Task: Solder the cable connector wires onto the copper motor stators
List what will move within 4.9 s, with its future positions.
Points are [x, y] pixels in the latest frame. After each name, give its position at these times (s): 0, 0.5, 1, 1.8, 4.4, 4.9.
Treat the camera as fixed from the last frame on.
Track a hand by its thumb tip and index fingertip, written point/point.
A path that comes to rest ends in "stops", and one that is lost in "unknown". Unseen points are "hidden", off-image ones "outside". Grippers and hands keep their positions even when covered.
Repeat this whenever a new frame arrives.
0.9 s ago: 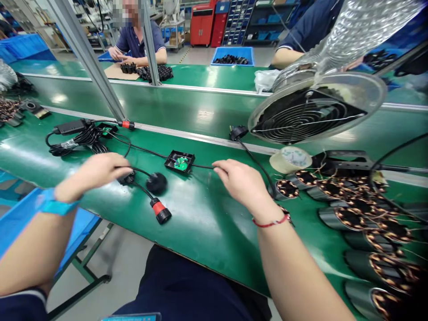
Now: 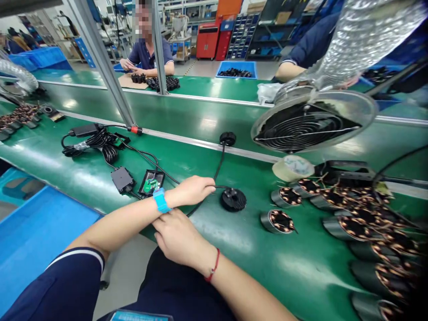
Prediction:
black cable with round connector cap: [233, 199] [234, 155] [218, 186] [238, 161] [231, 194] [249, 194]
black cable with round connector cap: [228, 139] [230, 140] [215, 137] [204, 133] [228, 219] [228, 219]
left hand: [215, 186]/[212, 191] [191, 226]/[183, 219] [160, 176]/[155, 168] [103, 147]/[100, 152] [222, 193]/[223, 191] [247, 182]/[240, 180]
right hand: [155, 234]/[149, 225] [211, 172]/[202, 157] [212, 150]/[208, 148] [190, 158]/[190, 156] unknown

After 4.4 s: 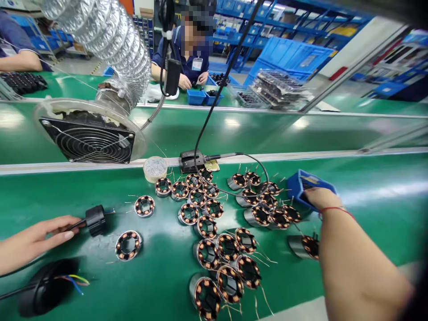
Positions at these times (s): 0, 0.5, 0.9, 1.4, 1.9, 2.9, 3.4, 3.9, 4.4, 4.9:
black cable with round connector cap: [96, 220] [98, 219] [87, 226] [73, 235] [47, 239] [37, 247] [35, 250] [24, 251] [30, 248] [20, 255]
small black heat-shrink sleeves: hidden [316, 189] [232, 210] [65, 244] [56, 225] [58, 232] [55, 234] [50, 242] [55, 245] [50, 243]
left hand: [70, 231]/[83, 222] [83, 209]/[91, 204] [120, 217]/[125, 204] [79, 228]/[90, 227] [56, 233]/[57, 241] [47, 242]/[43, 255] [44, 245]/[38, 259] [32, 254]/[28, 264] [36, 254]/[32, 263] [30, 254]/[30, 262]

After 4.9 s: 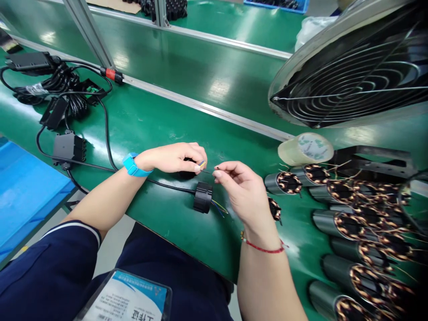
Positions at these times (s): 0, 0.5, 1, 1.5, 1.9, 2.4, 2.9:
small black heat-shrink sleeves: [214, 172] [205, 171] [209, 174] [212, 170] [211, 172] [207, 168] [209, 167]
left hand: [204, 172]/[196, 177] [200, 179]/[192, 184] [202, 178]/[196, 183] [205, 174]/[200, 179] [203, 180]/[197, 185] [204, 179]/[196, 184] [205, 166]/[205, 170]
right hand: [214, 171]/[213, 170] [212, 172]/[204, 173] [212, 173]/[209, 174] [215, 169]/[215, 160] [215, 166]/[220, 158] [209, 169]/[208, 164] [209, 169]/[208, 170]

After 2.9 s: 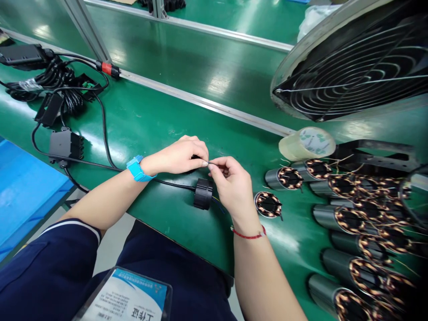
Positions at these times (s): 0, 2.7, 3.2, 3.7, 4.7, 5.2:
black cable with round connector cap: [193, 162] [222, 148] stops
black cable with round connector cap: [203, 194] hidden hidden [208, 180] [198, 167] [198, 167]
small black heat-shrink sleeves: hidden hidden outside outside [221, 158] [220, 158]
right hand: [210, 166]/[209, 166] outside outside outside [230, 163]/[221, 158] [229, 164]/[221, 160]

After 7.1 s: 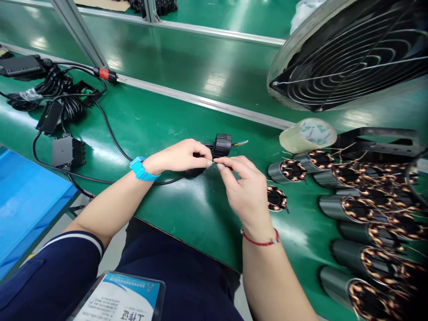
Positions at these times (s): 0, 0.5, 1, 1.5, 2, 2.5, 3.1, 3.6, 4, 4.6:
black cable with round connector cap: [195, 169] [195, 169] [194, 172] [193, 171] [191, 179] [191, 180] [190, 180] [188, 176] [191, 168] [204, 153]
small black heat-shrink sleeves: [215, 161] [215, 166] [217, 164] [220, 161] [215, 170] [215, 171] [212, 169] [208, 163] [207, 164] hidden
left hand: [211, 164]/[208, 170] [211, 165]/[209, 170] [206, 165]/[206, 168] [208, 162]/[206, 168] [212, 173]/[206, 182] [211, 173]/[205, 181] [209, 173]/[203, 180] [207, 169]/[201, 176] [200, 181]/[207, 150] [213, 174]/[217, 142]
right hand: [222, 165]/[212, 162] [217, 164]/[211, 163] [221, 162]/[216, 160] [230, 158]/[222, 151] [219, 166]/[211, 157] [218, 166]/[210, 159] [214, 166]/[208, 171] [205, 165]/[207, 163] [207, 162]/[207, 162] [234, 156]/[233, 156]

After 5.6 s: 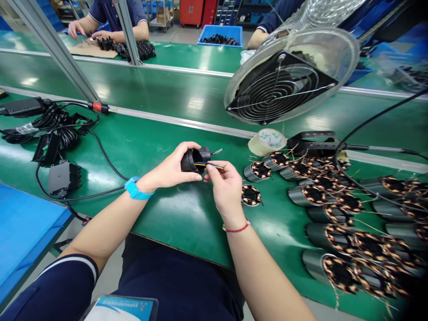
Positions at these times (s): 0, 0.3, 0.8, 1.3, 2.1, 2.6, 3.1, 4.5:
black cable with round connector cap: [205, 155] [205, 155] [205, 155] [205, 155] [205, 155] [205, 155] [205, 155] [208, 179]
black cable with round connector cap: [192, 161] [192, 162] [200, 209] stops
thin silver solder wire: hidden hidden hidden hidden [135, 149] [135, 149] [168, 125] [168, 125]
copper-wound motor stator: [251, 195] [251, 195] [251, 195] [251, 195] [251, 195] [251, 195] [247, 196] [274, 221]
black soldering iron: [354, 148] [354, 148] [354, 148] [354, 148] [354, 148] [354, 148] [354, 148] outside
left hand: [203, 179]/[201, 150] [203, 179]/[201, 151] [211, 207]/[218, 177] [181, 67]/[183, 41] [155, 157]/[146, 165] [164, 177]/[163, 172] [202, 134]/[201, 142] [216, 185]/[218, 176]
right hand: [208, 165]/[208, 164] [203, 166]/[205, 161] [304, 180]/[307, 172] [287, 182]/[291, 176] [213, 204]/[201, 187] [235, 190]/[230, 191] [240, 201]/[248, 179] outside

